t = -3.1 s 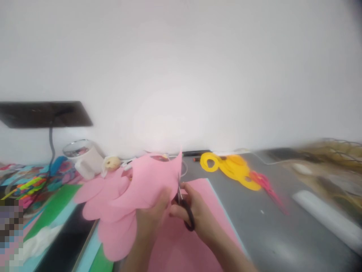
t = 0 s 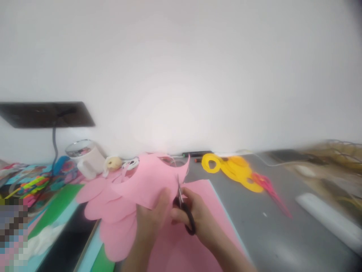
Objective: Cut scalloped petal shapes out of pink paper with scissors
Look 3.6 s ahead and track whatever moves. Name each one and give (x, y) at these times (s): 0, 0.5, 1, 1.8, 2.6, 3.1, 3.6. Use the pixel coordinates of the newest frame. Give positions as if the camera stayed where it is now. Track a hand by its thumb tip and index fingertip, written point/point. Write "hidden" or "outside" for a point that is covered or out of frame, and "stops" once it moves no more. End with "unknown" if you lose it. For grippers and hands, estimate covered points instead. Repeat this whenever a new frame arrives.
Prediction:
black-handled scissors: (182, 205) (192, 203) (180, 208) (182, 207) (183, 207) (182, 207) (180, 207)
pink paper piece with curved edges: (153, 181) (169, 173) (154, 180) (154, 180) (154, 180) (154, 180) (152, 181)
left hand: (168, 188)/(161, 191) (170, 192)/(161, 177) (167, 188)/(163, 199) (170, 187)/(167, 200) (170, 189)/(160, 198) (166, 187)/(161, 193) (172, 188)/(169, 198)
right hand: (165, 213)/(174, 200) (175, 197)/(182, 194) (160, 211)/(172, 202) (162, 213)/(175, 203) (162, 216)/(180, 205) (163, 213)/(175, 203) (161, 218)/(176, 208)

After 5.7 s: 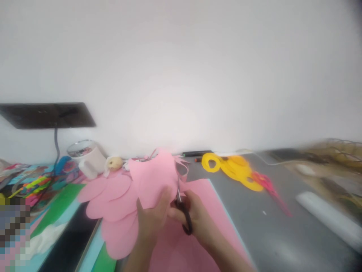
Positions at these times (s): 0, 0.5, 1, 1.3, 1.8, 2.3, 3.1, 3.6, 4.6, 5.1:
left hand: (159, 192)/(155, 187) (166, 191)/(161, 191) (165, 192)/(156, 194) (166, 185)/(161, 186) (167, 185)/(162, 200) (168, 186)/(165, 199) (169, 185)/(161, 202) (168, 186)/(166, 194) (168, 186)/(164, 199) (164, 187)/(162, 197)
right hand: (162, 215)/(174, 205) (163, 211)/(173, 200) (163, 212)/(172, 202) (163, 211)/(171, 202) (162, 215)/(170, 201) (163, 213)/(169, 195) (159, 214)/(167, 195) (161, 214)/(171, 186) stops

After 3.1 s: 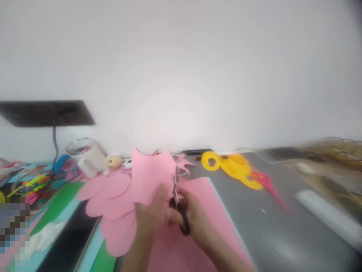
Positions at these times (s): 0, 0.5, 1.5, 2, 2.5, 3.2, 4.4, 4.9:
left hand: (168, 183)/(160, 201) (168, 185)/(165, 192) (167, 184)/(163, 197) (163, 185)/(161, 195) (167, 185)/(164, 188) (167, 186)/(166, 187) unknown
right hand: (158, 213)/(166, 193) (160, 212)/(170, 185) (163, 212)/(169, 188) (162, 211)/(171, 187) (163, 212)/(174, 195) (163, 212)/(177, 196) (164, 214)/(173, 192) (166, 212)/(179, 194)

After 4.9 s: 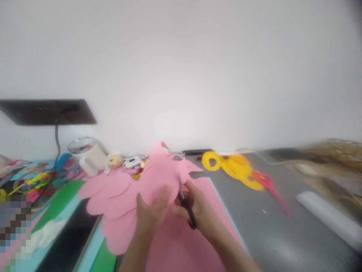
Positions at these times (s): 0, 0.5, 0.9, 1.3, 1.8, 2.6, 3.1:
right hand: (167, 211)/(180, 193) (167, 210)/(177, 190) (172, 210)/(177, 192) (172, 211)/(177, 192) (172, 212)/(178, 196) (168, 210)/(174, 201) (172, 209)/(182, 204)

